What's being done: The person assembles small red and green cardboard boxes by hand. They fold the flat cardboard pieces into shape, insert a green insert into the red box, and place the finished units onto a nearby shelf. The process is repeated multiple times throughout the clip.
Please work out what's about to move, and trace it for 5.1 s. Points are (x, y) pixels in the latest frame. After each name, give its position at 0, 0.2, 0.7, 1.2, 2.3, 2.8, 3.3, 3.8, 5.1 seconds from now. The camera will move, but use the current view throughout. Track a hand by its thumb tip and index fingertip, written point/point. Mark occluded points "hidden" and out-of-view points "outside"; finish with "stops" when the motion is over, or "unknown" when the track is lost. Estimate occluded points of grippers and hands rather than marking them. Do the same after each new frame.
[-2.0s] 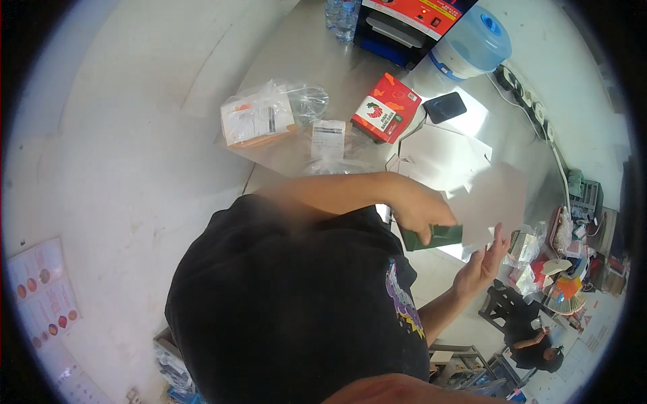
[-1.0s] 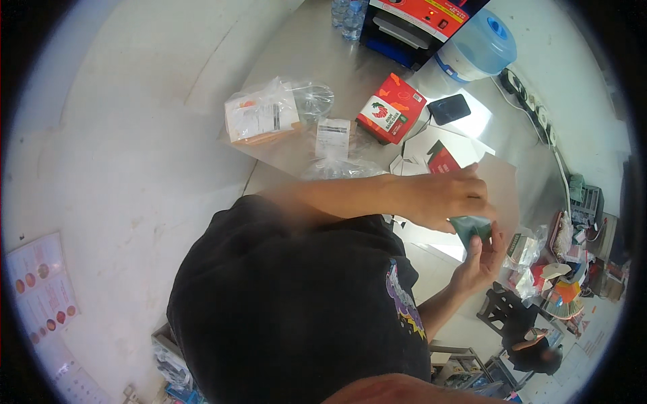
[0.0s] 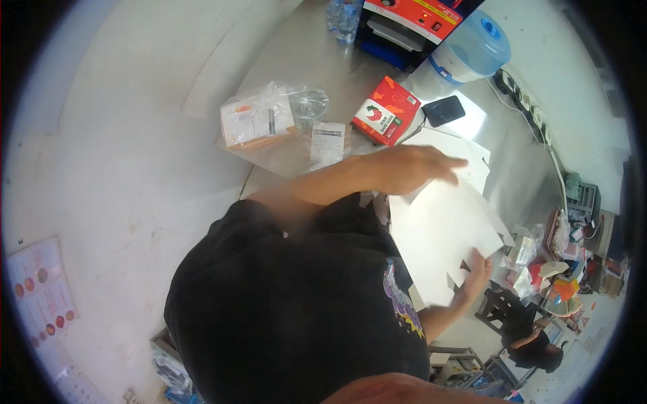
red and green cardboard box: (445, 234) (463, 208) (466, 160) (449, 176) (435, 174) (469, 183) (467, 176) (474, 184) (406, 208)
left hand: (435, 180)/(447, 182) (449, 200)/(457, 186) (451, 164)/(458, 151) (451, 174)/(460, 174) (401, 199)/(413, 193) (430, 186)/(449, 161) (430, 174)/(431, 146) (439, 182)/(442, 154) (409, 174)/(418, 168)
right hand: (477, 252)/(481, 243) (473, 232)/(477, 228) (429, 212)/(461, 189) (455, 200)/(479, 191) (432, 221)/(451, 199) (437, 198)/(440, 207) (422, 201)/(437, 201) (434, 200)/(461, 186) (442, 214)/(436, 206)

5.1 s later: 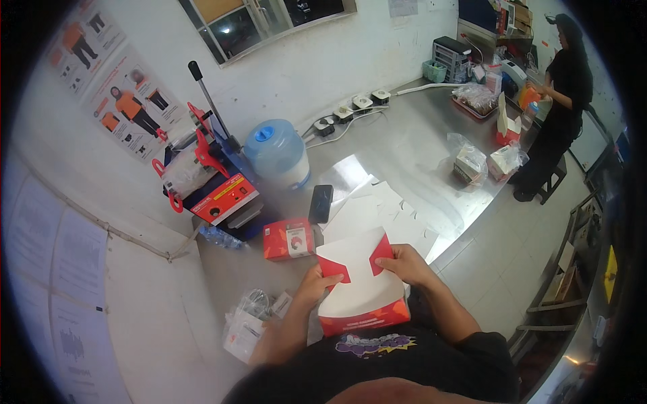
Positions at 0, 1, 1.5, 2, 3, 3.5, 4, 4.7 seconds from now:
red and green cardboard box: (361, 286) (351, 249) (348, 247) (366, 247) (357, 252) (353, 257) (348, 276) (266, 265)
left hand: (338, 270)/(341, 259) (329, 256)/(334, 247) (328, 256)/(322, 246) (328, 258)/(323, 242) (321, 265)/(322, 236) (317, 249)/(319, 237) (325, 276)/(329, 265) (294, 284)/(264, 277)
right hand: (378, 260)/(373, 260) (385, 236)/(389, 219) (380, 242)/(382, 222) (393, 232)/(387, 230) (381, 243)/(380, 240) (378, 257)/(379, 238) (369, 274)/(364, 254) (374, 292)/(376, 263)

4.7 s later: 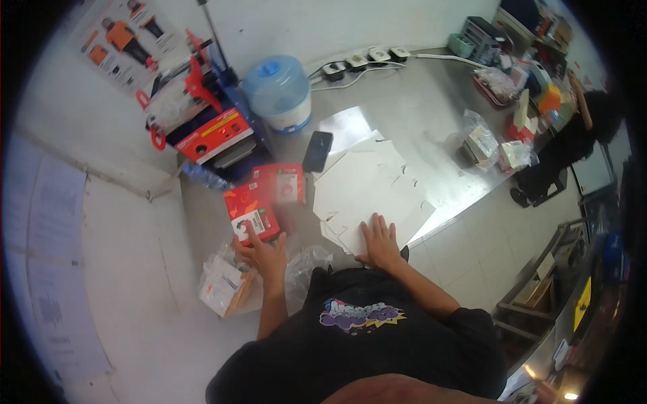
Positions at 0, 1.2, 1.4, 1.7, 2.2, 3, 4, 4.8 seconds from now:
red and green cardboard box: (369, 197) (375, 190) (371, 180) (369, 191) (338, 207) (348, 199) (385, 204) (409, 236)
left hand: (278, 235)/(247, 225) (339, 209)/(339, 195) (341, 220)/(341, 204) (324, 203)/(343, 202) (322, 193)/(321, 180) (345, 199)/(347, 191) (334, 220)/(353, 202) (360, 219)/(361, 192)
right hand: (359, 254)/(366, 223) (395, 209)/(410, 202) (425, 197)/(422, 193) (384, 220)/(380, 205) (368, 227)/(369, 200) (358, 225)/(362, 218) (391, 208)/(404, 193) (449, 223)/(434, 221)

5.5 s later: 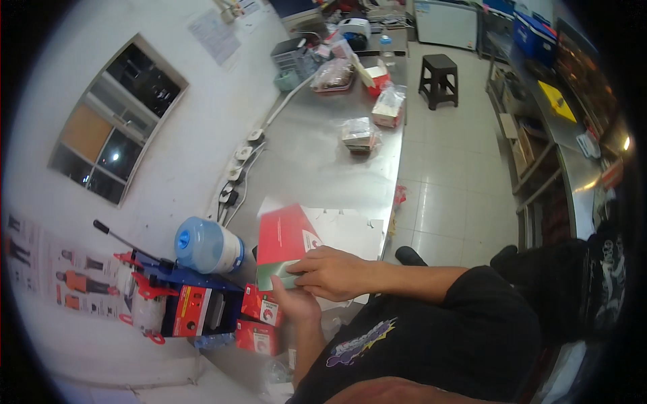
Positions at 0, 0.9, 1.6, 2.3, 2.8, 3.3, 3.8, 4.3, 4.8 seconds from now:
red and green cardboard box: (288, 250) (297, 286) (302, 278) (303, 254) (298, 268) (318, 274) (314, 278) (339, 305) (360, 255)
left hand: (276, 274)/(283, 260) (288, 279)/(283, 267) (314, 285)/(307, 271) (307, 290)/(280, 286) (303, 295)/(288, 286) (309, 305)/(324, 292) (269, 309)/(283, 293) (314, 285)/(320, 295) (352, 272)/(341, 245)
right hand: (314, 289)/(302, 281) (311, 285)/(295, 270) (317, 279)/(308, 265) (322, 287)/(324, 278) (320, 288)/(304, 268) (341, 232)/(347, 204) (346, 238)/(335, 234) (357, 281)/(355, 285) (386, 240)/(393, 216)

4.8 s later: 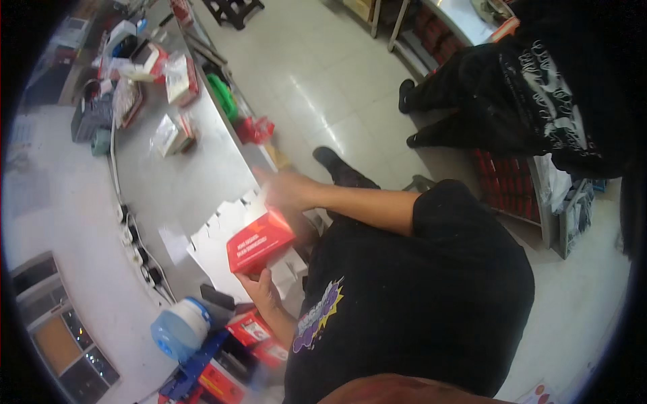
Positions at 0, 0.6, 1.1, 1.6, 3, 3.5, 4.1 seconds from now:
red and green cardboard box: (260, 243) (239, 211) (241, 232) (245, 265) (261, 356) hidden hidden
left hand: (263, 272)/(238, 252) (231, 236)/(226, 222) (244, 259)/(230, 260) (241, 299)/(240, 292) (278, 352)/(277, 364) (197, 253)/(185, 262) (167, 20)/(161, 18)
right hand: (270, 204)/(257, 177) (244, 178)/(246, 158) (239, 204)/(233, 189) (240, 250)/(238, 243) (283, 213)/(275, 206) (385, 123)/(390, 120) (296, 43)/(300, 47)

